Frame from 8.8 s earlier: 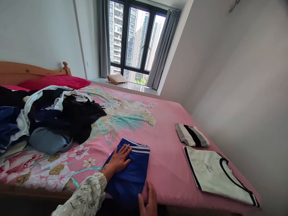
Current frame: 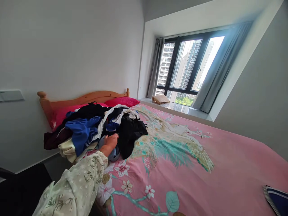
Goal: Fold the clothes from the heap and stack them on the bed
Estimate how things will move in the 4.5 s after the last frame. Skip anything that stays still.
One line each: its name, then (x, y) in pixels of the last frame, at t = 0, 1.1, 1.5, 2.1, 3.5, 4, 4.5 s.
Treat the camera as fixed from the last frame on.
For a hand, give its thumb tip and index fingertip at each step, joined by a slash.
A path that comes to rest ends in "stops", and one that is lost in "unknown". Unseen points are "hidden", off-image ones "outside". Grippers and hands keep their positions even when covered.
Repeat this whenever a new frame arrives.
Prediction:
black top with red piping: (127, 133) (118, 161) (122, 170) outside hidden outside hidden
left hand: (118, 136)/(121, 137) (159, 204)/(160, 195) (128, 167)/(128, 172) outside unknown

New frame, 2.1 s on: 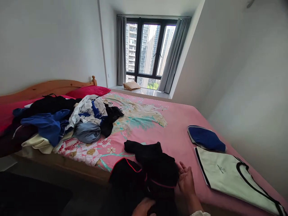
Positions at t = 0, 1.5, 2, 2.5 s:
black top with red piping: (148, 172) hidden (147, 201) outside

